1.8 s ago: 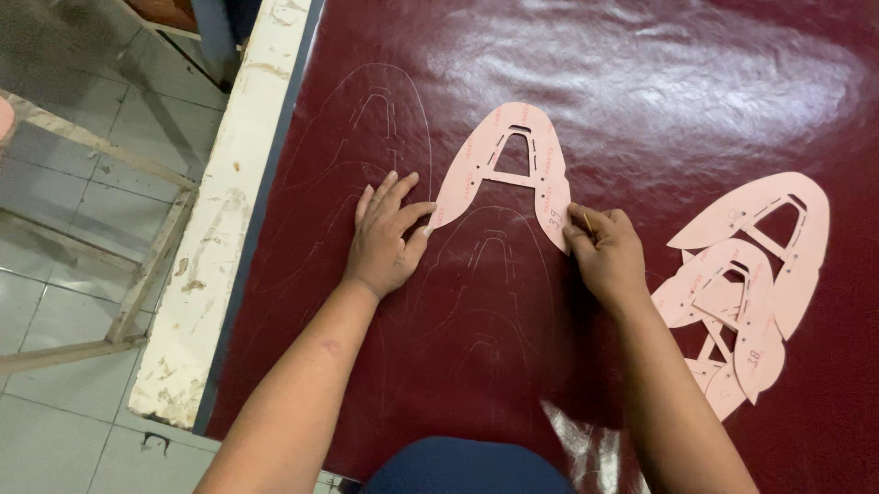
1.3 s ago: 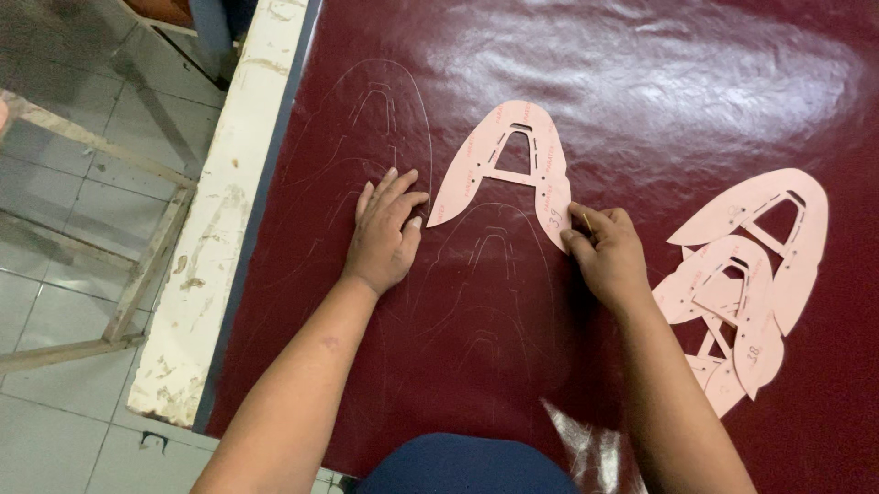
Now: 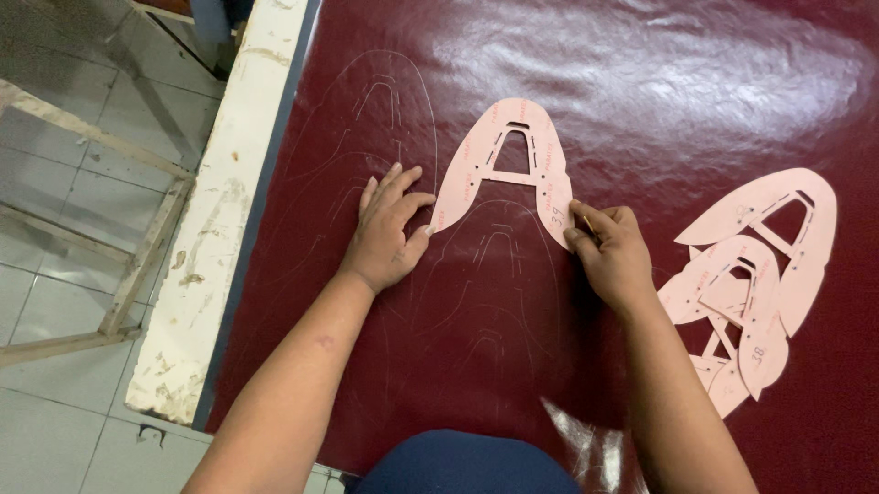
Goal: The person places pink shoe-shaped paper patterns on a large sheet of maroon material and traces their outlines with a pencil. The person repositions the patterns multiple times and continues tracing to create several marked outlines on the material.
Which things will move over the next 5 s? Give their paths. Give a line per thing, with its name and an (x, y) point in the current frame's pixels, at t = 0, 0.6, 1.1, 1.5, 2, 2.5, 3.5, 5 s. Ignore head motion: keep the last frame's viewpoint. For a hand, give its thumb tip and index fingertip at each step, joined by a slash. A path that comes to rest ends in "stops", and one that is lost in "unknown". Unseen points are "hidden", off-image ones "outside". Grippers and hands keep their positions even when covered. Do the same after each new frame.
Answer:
thin yellow pencil: (585, 221) (587, 222) (587, 221) (587, 222) (586, 220) (585, 221) (583, 222) (429, 200)
left hand: (427, 230)/(432, 203) (427, 229)/(436, 204) (427, 231)/(426, 197) (431, 230)/(426, 198) (430, 231)/(437, 206) (431, 230)/(437, 206) (430, 228)/(438, 199) (554, 272)/(549, 207)
right hand: (570, 234)/(575, 204) (570, 233)/(574, 204) (569, 233)/(576, 204) (569, 233)/(575, 204) (570, 234)/(576, 205) (570, 233)/(575, 204) (570, 235)/(576, 206) (427, 203)/(440, 202)

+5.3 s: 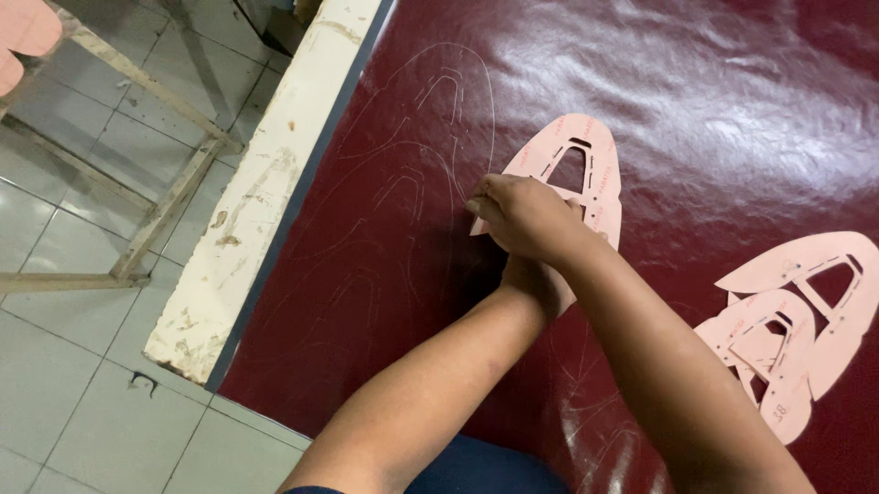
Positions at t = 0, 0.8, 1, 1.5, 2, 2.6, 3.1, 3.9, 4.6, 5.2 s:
pink shoe pattern marked 39: (566, 191) (558, 190) (559, 189) (558, 191) (560, 190) (559, 190) (559, 191) (545, 185) (554, 166) (558, 190)
thin yellow pencil: (477, 202) (619, 128) (630, 175) (626, 283) (608, 226) (609, 198) (594, 152) (556, 185) (530, 191) (609, 194)
left hand: (585, 293)/(595, 233) (589, 294)/(601, 232) (588, 296)/(602, 234) (585, 296)/(601, 233) (572, 296)/(575, 221) (572, 297)/(581, 217) (575, 295)/(582, 218) (572, 292)/(567, 229) (572, 295)/(562, 223) (571, 296)/(576, 221)
right hand: (475, 208)/(483, 202) (622, 114)/(628, 116) (637, 167)/(644, 166) (637, 286)/(641, 278) (605, 224)/(610, 219) (610, 199)/(613, 195) (599, 145)/(608, 142) (556, 185)/(562, 177) (532, 195)/(533, 188) (615, 184)/(622, 184)

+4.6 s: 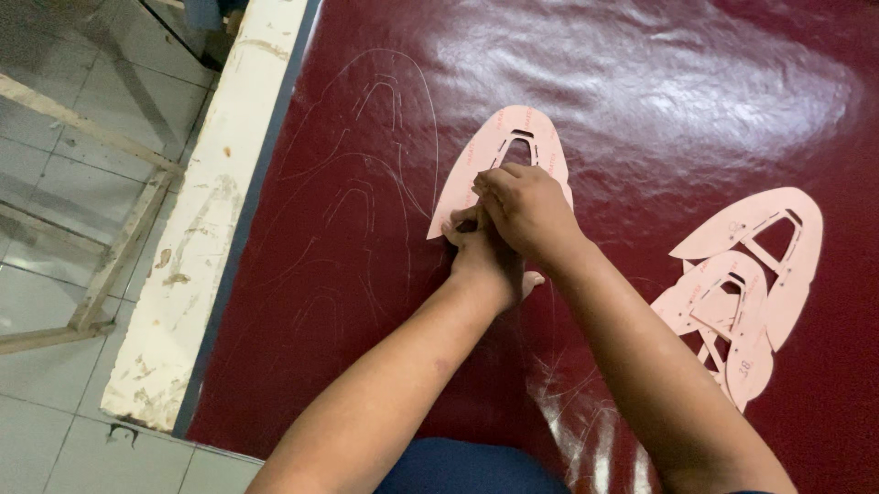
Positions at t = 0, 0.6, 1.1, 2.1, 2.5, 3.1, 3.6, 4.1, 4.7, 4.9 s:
pink shoe pattern marked 39: (501, 159) (508, 183) (511, 182) (511, 183) (499, 180) (521, 184) (508, 183) (504, 182) (515, 185) (517, 185)
thin yellow pencil: (479, 188) (556, 181) (554, 184) (439, 236) (508, 192) (431, 220) (504, 152) (494, 162) (518, 131) (525, 123)
left hand: (537, 284)/(518, 214) (535, 285)/(530, 211) (454, 200)/(459, 197) (448, 203)/(460, 189) (456, 205)/(457, 200) (487, 241)/(488, 207) (465, 211)/(465, 180) (470, 210)/(484, 183) (470, 212)/(495, 185) (472, 212)/(496, 183)
right hand: (482, 192)/(482, 185) (560, 170)/(567, 170) (556, 184)/(561, 182) (449, 248)/(444, 236) (507, 191)/(512, 191) (430, 217)/(432, 211) (512, 140)/(516, 140) (501, 149)/(508, 148) (518, 120)/(527, 117) (531, 111)/(539, 110)

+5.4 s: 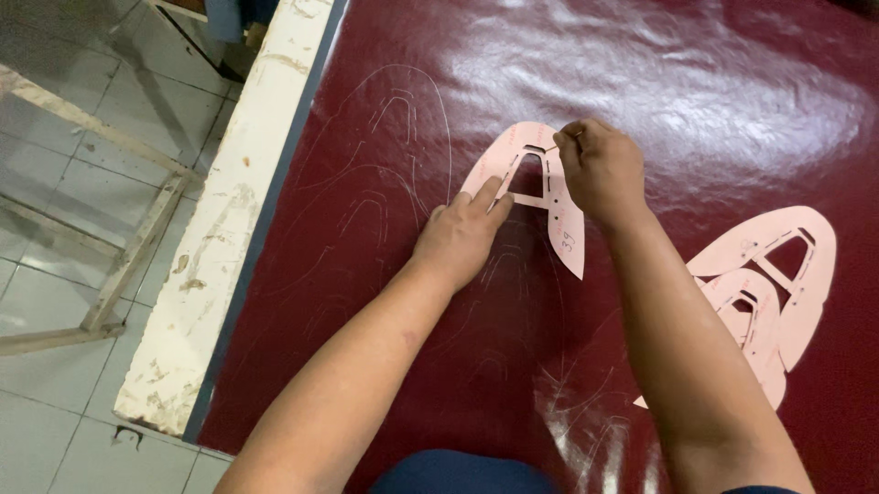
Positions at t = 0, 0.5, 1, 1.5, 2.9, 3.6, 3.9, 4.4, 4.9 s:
pink shoe pattern marked 39: (527, 199) (528, 198) (528, 199) (527, 199) (526, 198) (525, 197) (525, 169) (523, 177) (517, 194)
thin yellow pencil: (554, 147) (561, 159) (564, 172) (565, 177) (582, 194) (578, 197) (513, 181) (508, 197) (534, 190)
left hand: (481, 226)/(507, 196) (482, 224)/(507, 196) (482, 223)/(507, 195) (482, 223)/(508, 194) (478, 227)/(504, 195) (469, 215)/(481, 198) (467, 213)/(479, 195) (481, 209)/(478, 196) (468, 217)/(475, 202)
right hand: (557, 135)/(564, 138) (563, 156)/(568, 151) (569, 164)/(575, 161) (571, 176)/(576, 172) (567, 199)/(565, 200) (554, 199)/(555, 196) (507, 185)/(507, 179) (504, 198)/(503, 192) (527, 190)/(526, 182)

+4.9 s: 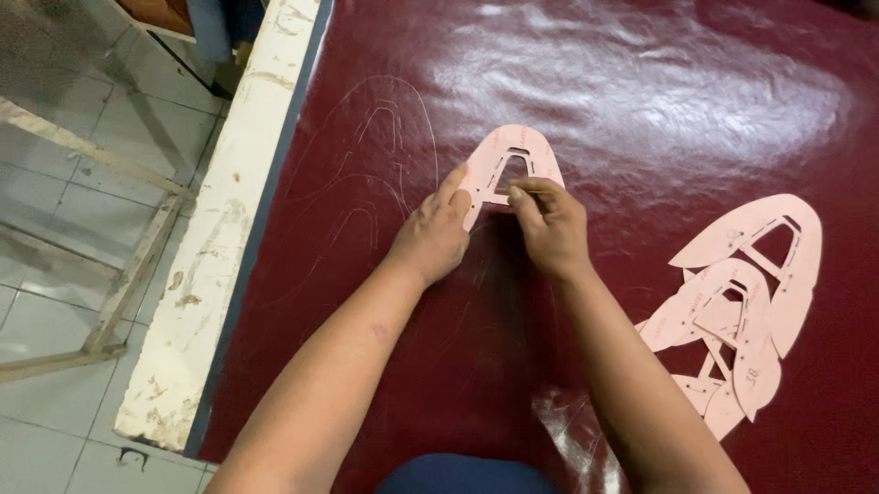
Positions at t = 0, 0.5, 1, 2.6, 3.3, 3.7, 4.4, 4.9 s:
pink shoe pattern marked 39: (504, 196) (533, 285) (533, 285) (493, 311) (474, 315) (476, 311) (452, 298) (469, 307)
thin yellow pencil: (521, 192) (553, 157) (535, 144) hidden hidden (852, 423) outside (756, 368)
pink shoe pattern marked 38: (716, 335) (716, 335) (716, 335) (716, 335) (807, 333) (855, 361) (837, 353) (692, 287)
large pink shoe pattern: (761, 262) (761, 262) (761, 262) (761, 262) (824, 268) (851, 280) stops
pink shoe pattern marked 37: (706, 368) (706, 368) (706, 368) (706, 368) (787, 368) (822, 394) (834, 400) (834, 400)
pink shoe pattern: (720, 362) (720, 362) (720, 362) (720, 362) (814, 368) (843, 393) (846, 401) (846, 401)
left hand: (457, 222)/(464, 206) (454, 289)/(455, 272) (459, 293)/(454, 276) (459, 368)/(459, 331) (454, 377)/(447, 341) (453, 378)/(446, 341) (420, 355)/(400, 324) (537, 351)/(532, 315)
right hand: (513, 192)/(512, 184) (558, 163)/(553, 154) (546, 145)/(541, 140) outside (759, 402)/(789, 376) (828, 417)/(850, 400) (861, 426)/(868, 425) (745, 366)/(746, 352)

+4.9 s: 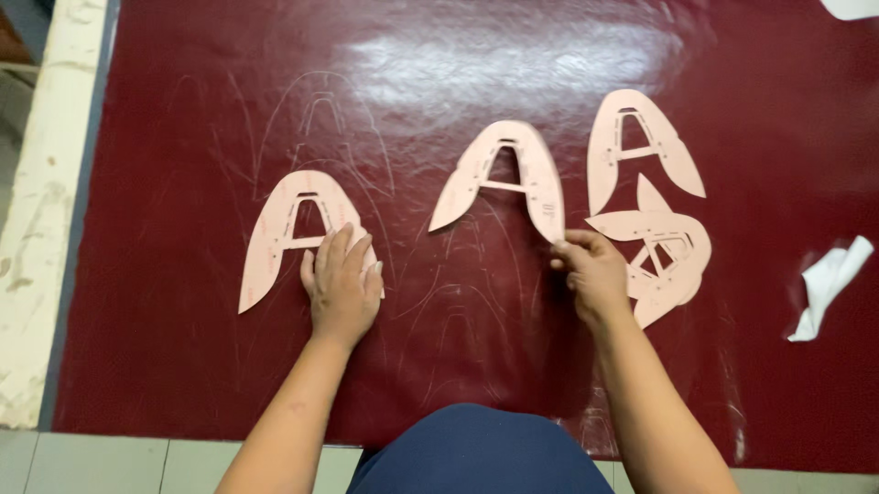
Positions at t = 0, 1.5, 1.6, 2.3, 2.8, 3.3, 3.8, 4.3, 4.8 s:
thin yellow pencil: (571, 244) (538, 219) stops
pink shoe pattern marked 38: (503, 185) (460, 189) (458, 187) (460, 176) stops
left hand: (377, 270)/(367, 239) (400, 243)/(395, 215) (399, 242)/(395, 217) (401, 232)/(401, 211) (400, 229)/(401, 220) stops
right hand: (560, 244)/(564, 234) (517, 219)/(523, 215) (514, 218)/(522, 214) (510, 226)/(523, 202) (515, 222)/(524, 196) stops

